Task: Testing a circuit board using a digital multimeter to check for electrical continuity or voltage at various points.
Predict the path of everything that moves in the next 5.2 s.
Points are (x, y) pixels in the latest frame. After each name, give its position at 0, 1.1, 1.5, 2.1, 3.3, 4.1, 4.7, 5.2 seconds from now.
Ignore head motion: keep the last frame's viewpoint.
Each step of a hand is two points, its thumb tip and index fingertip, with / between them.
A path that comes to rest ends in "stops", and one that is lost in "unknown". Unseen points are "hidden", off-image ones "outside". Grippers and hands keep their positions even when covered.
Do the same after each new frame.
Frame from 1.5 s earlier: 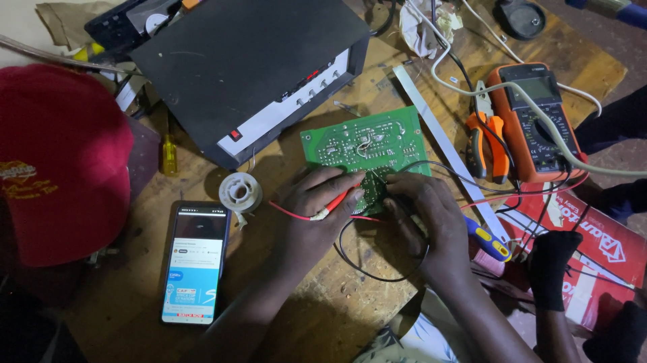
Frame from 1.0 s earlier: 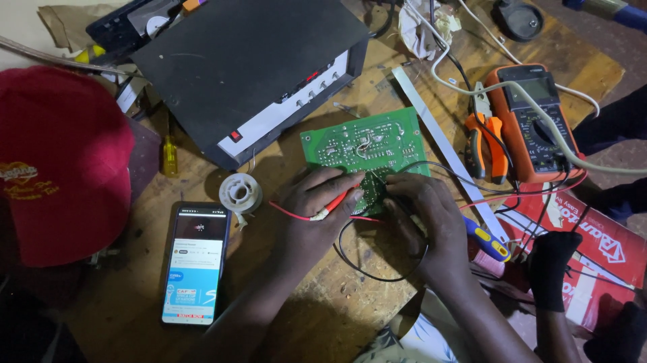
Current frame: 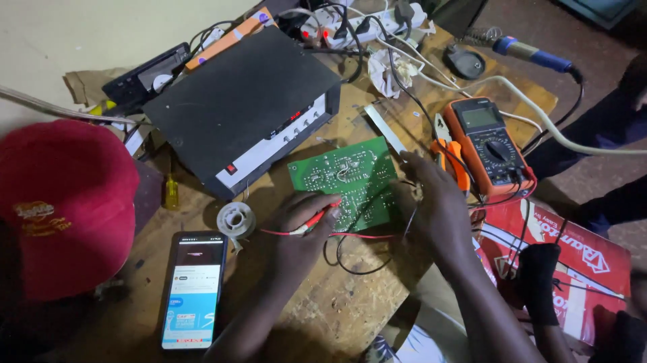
red multimeter probe: (314, 219) (312, 162) (302, 171) (302, 178) (317, 194) (310, 191) stops
black multimeter probe: (408, 179) (403, 191) (431, 209) (408, 186) (399, 208) (391, 205) (386, 208) (384, 207)
blue and yellow screwdriver: (454, 241) (454, 241) (432, 211) (398, 162) (402, 175) stops
left hand: (336, 210)/(339, 199) (327, 153)/(326, 146) (317, 158)/(318, 151) (318, 167)/(319, 156) (343, 190)/(341, 184) (337, 184)/(336, 185) (335, 179)/(334, 181) (333, 177)/(331, 179)
right hand: (395, 185)/(401, 152) (384, 190)/(388, 169) (426, 215)/(416, 207) (409, 196)/(382, 163) (384, 205)/(389, 193) (376, 204)/(381, 192) (369, 207)/(366, 191) (367, 208)/(364, 191)

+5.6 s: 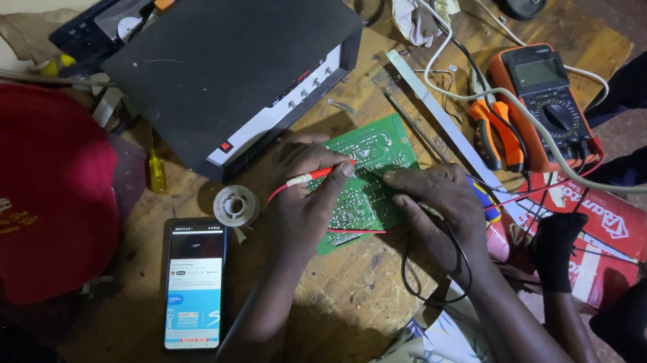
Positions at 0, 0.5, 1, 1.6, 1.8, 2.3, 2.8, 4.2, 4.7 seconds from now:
black multimeter probe: (413, 199) (410, 194) (405, 192) stops
right hand: (392, 199)/(387, 179) (392, 195)/(388, 178) (390, 192)/(384, 171) (387, 193)/(384, 170) (386, 193)/(382, 170) (387, 192)/(382, 168) stops

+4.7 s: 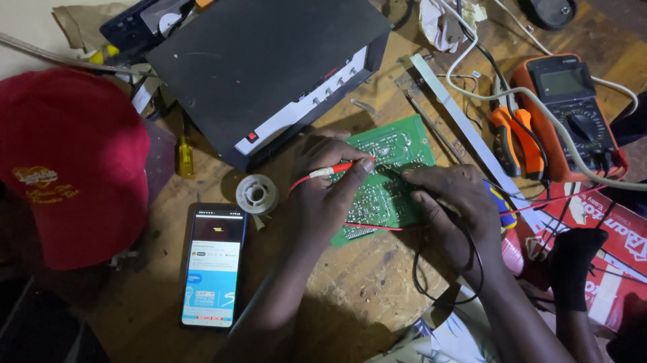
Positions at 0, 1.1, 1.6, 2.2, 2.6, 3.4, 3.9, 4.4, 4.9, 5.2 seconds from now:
right hand: (413, 190)/(409, 167) (415, 196)/(407, 173) (413, 197)/(407, 176) (414, 197)/(408, 174) (414, 197)/(407, 176) (408, 198)/(403, 182) stops

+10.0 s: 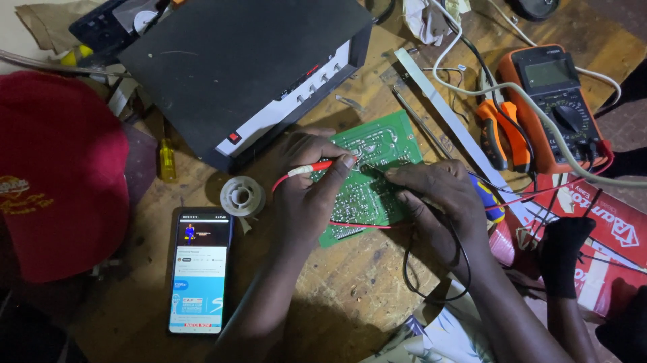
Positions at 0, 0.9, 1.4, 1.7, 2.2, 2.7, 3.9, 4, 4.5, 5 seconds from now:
black multimeter probe: (411, 193) (590, 173) (594, 124) (600, 124) (606, 123) (615, 111) (594, 110) (592, 108) (608, 126) (628, 148)
left hand: (347, 157)/(346, 162) (346, 161)/(351, 164) (351, 158)/(354, 162) (350, 162)/(354, 163) (349, 162)/(353, 163) (357, 159)/(359, 161) stops
right hand: (397, 196)/(388, 176) (577, 146)/(558, 135) (567, 125)/(570, 119) (590, 152)/(560, 117) (561, 116)/(601, 125) (557, 113)/(589, 128) (579, 116)/(579, 121) (588, 120)/(581, 124) (580, 115)/(582, 123) (593, 139)/(599, 132)

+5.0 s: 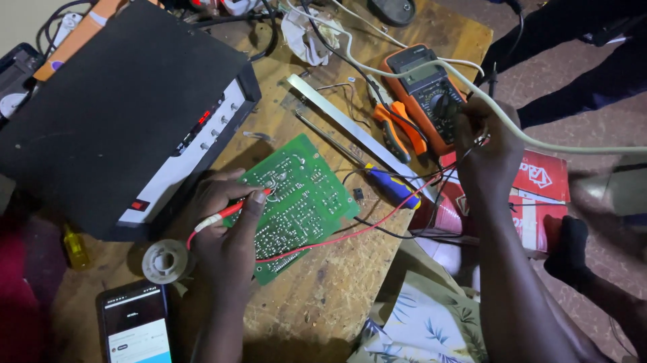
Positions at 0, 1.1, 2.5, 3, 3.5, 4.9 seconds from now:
black multimeter probe: (485, 121) (471, 108) (392, 212) (312, 212) (310, 213) (331, 206)
left hand: (258, 194)/(262, 193) (260, 197)/(264, 197) (254, 203)/(251, 204) stops
right hand: (460, 120)/(461, 113) (449, 114)/(450, 99) (382, 216)/(362, 196) (297, 214)/(288, 206) (296, 218)/(287, 205) (308, 204)/(313, 193)

